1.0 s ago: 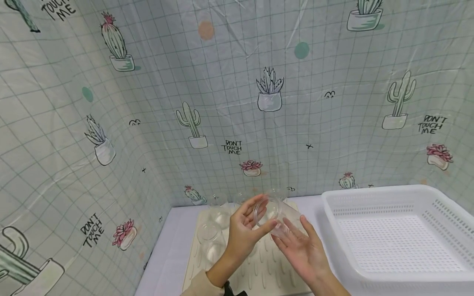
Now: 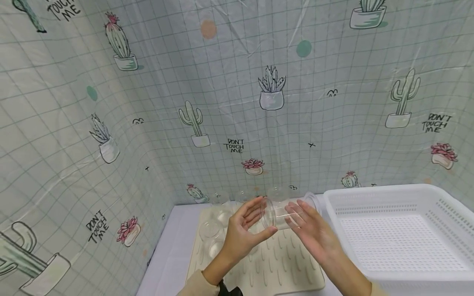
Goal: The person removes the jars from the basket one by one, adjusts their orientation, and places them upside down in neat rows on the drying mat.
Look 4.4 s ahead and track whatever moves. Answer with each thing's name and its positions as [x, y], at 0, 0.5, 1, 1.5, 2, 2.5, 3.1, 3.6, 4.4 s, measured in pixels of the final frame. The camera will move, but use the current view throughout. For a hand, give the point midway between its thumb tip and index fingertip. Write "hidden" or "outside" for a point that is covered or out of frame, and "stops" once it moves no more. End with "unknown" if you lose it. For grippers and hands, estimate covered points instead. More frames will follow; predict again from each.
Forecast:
clear plastic jar: [284, 214] [294, 207] [289, 215] [291, 216] [289, 220] [289, 220] [288, 220] [286, 222] hidden
left hand: [269, 210] [263, 209] [243, 207] [221, 213] [210, 230] [214, 250] [218, 260] unknown
right hand: [302, 199] [301, 195] [298, 198] [294, 204] [289, 207] [288, 208] [287, 207] [285, 209] unknown

